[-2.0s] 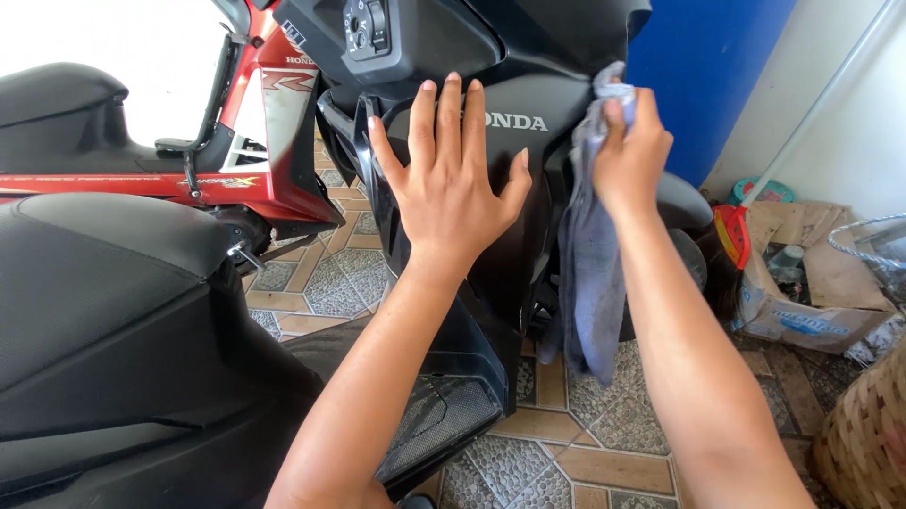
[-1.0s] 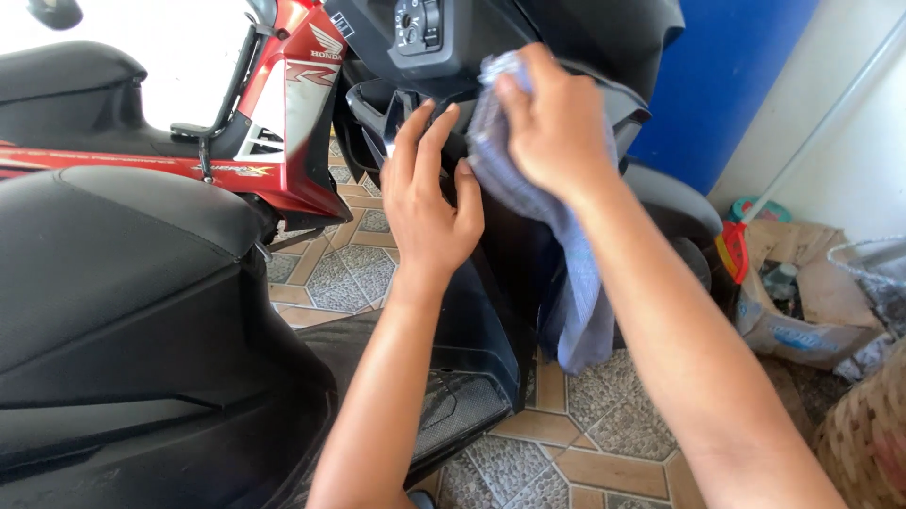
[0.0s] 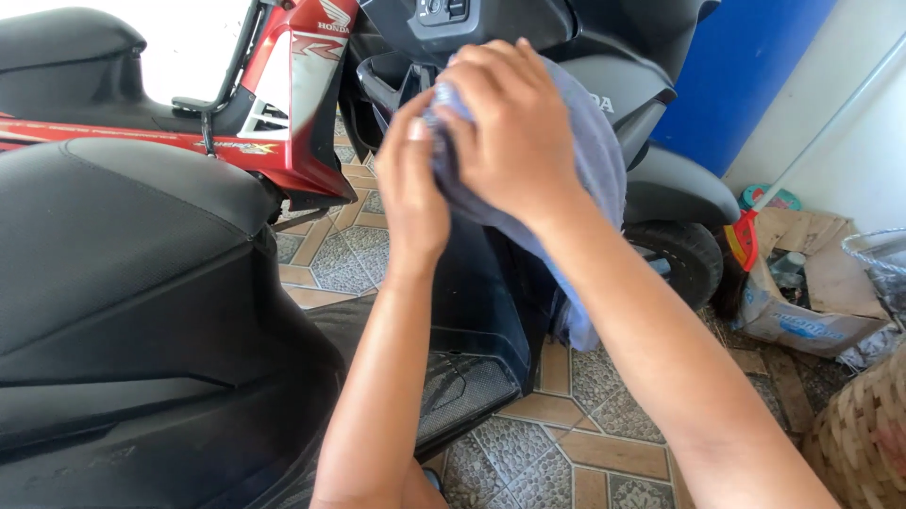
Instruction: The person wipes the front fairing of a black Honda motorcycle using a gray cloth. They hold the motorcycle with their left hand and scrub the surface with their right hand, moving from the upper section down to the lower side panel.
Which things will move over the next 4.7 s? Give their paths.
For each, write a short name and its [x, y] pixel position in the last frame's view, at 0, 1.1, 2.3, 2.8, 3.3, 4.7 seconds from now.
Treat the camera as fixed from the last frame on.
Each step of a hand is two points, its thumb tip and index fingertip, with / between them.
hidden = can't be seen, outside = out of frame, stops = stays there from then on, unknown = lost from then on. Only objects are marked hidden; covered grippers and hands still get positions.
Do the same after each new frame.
blue-gray cloth: [592, 170] [520, 237] [505, 263] [516, 255] hidden [550, 247]
left hand: [419, 126]/[441, 95] [425, 156]/[444, 134] [414, 156]/[426, 120] [447, 164]/[448, 123] [470, 182]/[447, 125] [455, 138]/[444, 93]
right hand: [443, 98]/[444, 85] [525, 180]/[520, 146] [441, 127]/[440, 85] [542, 182]/[538, 149] unknown

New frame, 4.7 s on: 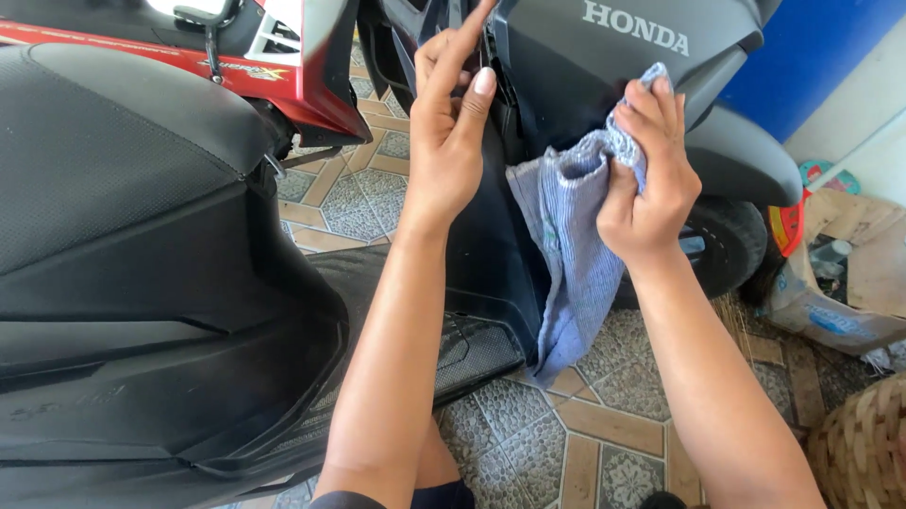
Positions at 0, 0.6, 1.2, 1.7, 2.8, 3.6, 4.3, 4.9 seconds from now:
blue-gray cloth: [583, 219] [570, 216] [546, 221] [548, 226] [532, 235] [548, 271] [562, 218] [563, 211]
left hand: [485, 76]/[477, 14] [479, 74]/[479, 17] [491, 80]/[478, 27] [500, 103]/[469, 41] [475, 123]/[469, 68] [508, 152]/[489, 90] [525, 203]/[503, 127] [539, 223]/[510, 147]
right hand: [622, 146]/[620, 110] [613, 151]/[612, 113] [575, 159]/[572, 117] [550, 153]/[580, 102] [540, 157]/[521, 122] [539, 196]/[535, 153] [595, 159]/[633, 112] [591, 166]/[590, 115]

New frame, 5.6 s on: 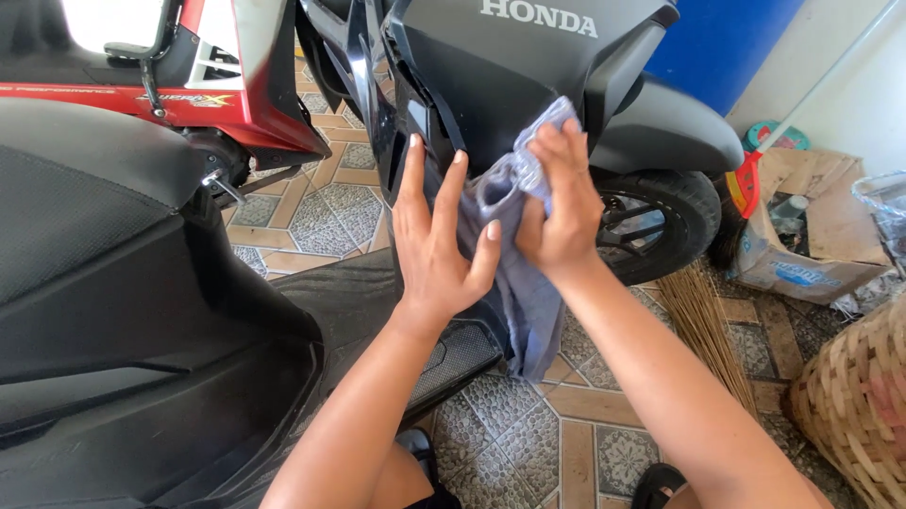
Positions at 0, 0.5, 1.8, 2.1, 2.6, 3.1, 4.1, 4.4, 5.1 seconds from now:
blue-gray cloth: [515, 226] [519, 233] [535, 256] [548, 264] [539, 206] [535, 221] [553, 189] [552, 194] [553, 243]
left hand: [494, 220]/[464, 156] [506, 222]/[477, 161] [519, 230]/[503, 170] [517, 231]/[501, 172] [509, 227]/[499, 174] [517, 230]/[506, 172] [515, 233]/[508, 181] [522, 235]/[516, 181] [526, 241]/[524, 186]
right hand: [542, 185]/[536, 144] [557, 186]/[572, 143] [563, 205]/[564, 166] [582, 194]/[581, 158] [586, 148]/[596, 103] [586, 184]/[588, 142] [602, 144]/[608, 106] [577, 177]/[585, 129] [570, 207]/[571, 175]

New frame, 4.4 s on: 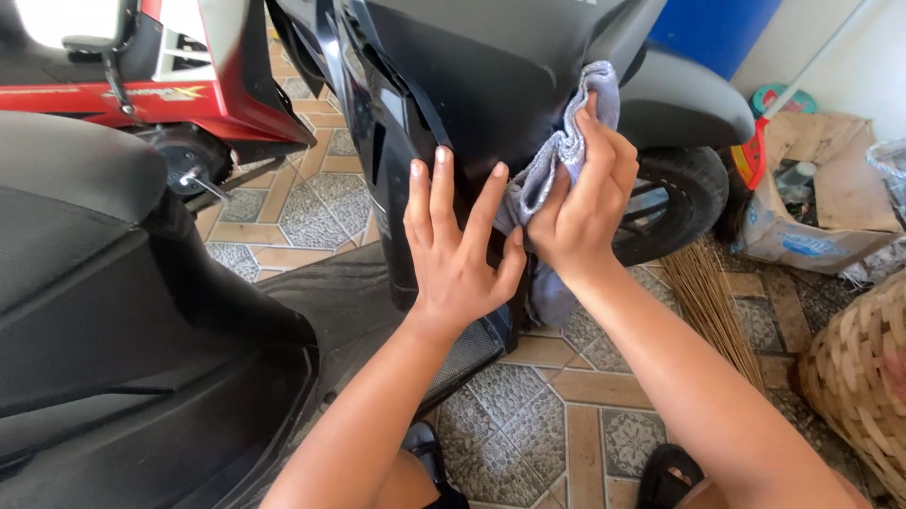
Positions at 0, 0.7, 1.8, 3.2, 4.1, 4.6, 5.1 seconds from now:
blue-gray cloth: [545, 184] [548, 237] [543, 200] [541, 222] [538, 213] [534, 212] [503, 190]
left hand: [515, 229]/[505, 172] [519, 234]/[514, 176] [522, 232]/[508, 175] [538, 248]/[532, 185] [536, 247]/[527, 187] [532, 240]/[515, 175] [488, 233]/[453, 167]
right hand: [572, 164]/[579, 111] [566, 196]/[565, 161] [562, 138]/[581, 108] [553, 173]/[562, 137] [546, 188]/[560, 151] [561, 140]/[574, 93] [507, 170]/[514, 134]

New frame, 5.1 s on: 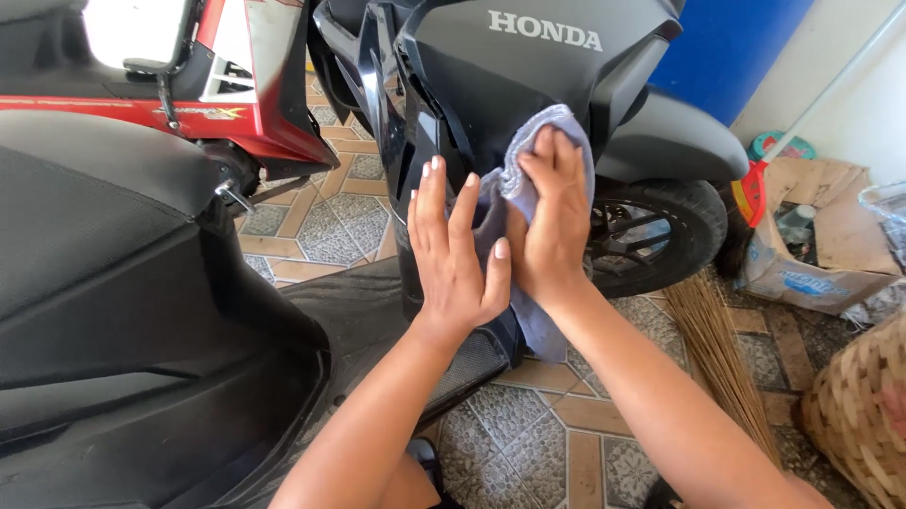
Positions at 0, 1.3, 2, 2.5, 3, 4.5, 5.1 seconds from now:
blue-gray cloth: [515, 205] [518, 201] [520, 196] [492, 218] [483, 227] [494, 252] [498, 231]
left hand: [501, 240]/[473, 181] [513, 241]/[492, 188] [502, 241]/[482, 189] [475, 228]/[444, 172] [437, 214]/[394, 151] [432, 211]/[403, 157] [453, 220]/[434, 158]
right hand: [520, 188]/[527, 156] [506, 184]/[518, 138] [494, 167]/[548, 106] [472, 188]/[498, 133] [453, 107]/[409, 52] [508, 196]/[495, 158] [512, 173]/[522, 127]

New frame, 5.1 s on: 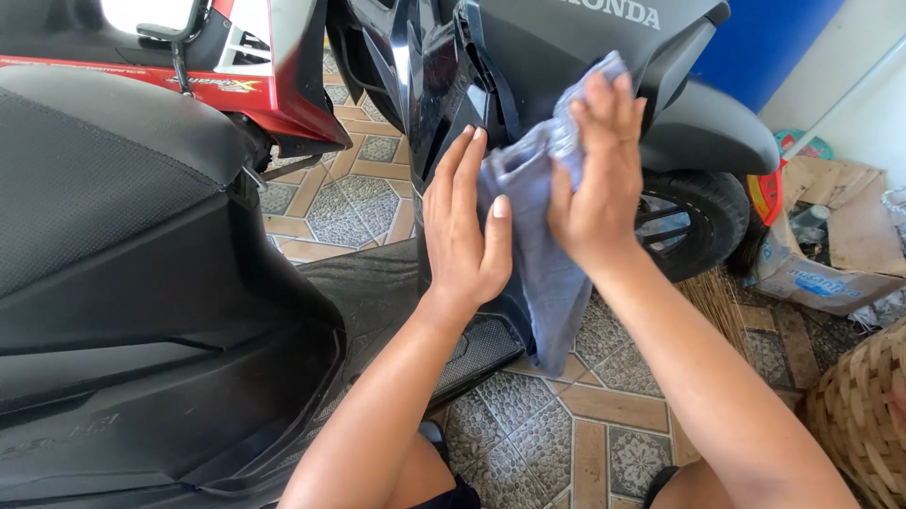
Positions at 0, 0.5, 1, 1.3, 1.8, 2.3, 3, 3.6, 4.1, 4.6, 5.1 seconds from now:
blue-gray cloth: [538, 212] [528, 251] [534, 266] [529, 255] [530, 237] [532, 248] [530, 270] [533, 274] [533, 292] [568, 234] [542, 294]
left hand: [499, 198]/[484, 132] [498, 198]/[477, 131] [502, 197]/[485, 135] [500, 199]/[484, 136] [490, 192]/[473, 133] [493, 198]/[486, 143] [494, 197]/[480, 135] [498, 200]/[484, 140] [498, 203]/[483, 141] [515, 207]/[483, 150] [515, 207]/[482, 147]
right hand: [558, 153]/[571, 105] [509, 161]/[503, 121] [517, 194]/[512, 168] [526, 182]/[510, 161] [504, 145]/[487, 124] [518, 174]/[497, 164] [503, 188]/[501, 152] [539, 207]/[518, 193] [515, 211]/[502, 199] [614, 180]/[612, 140] [534, 234]/[523, 206]

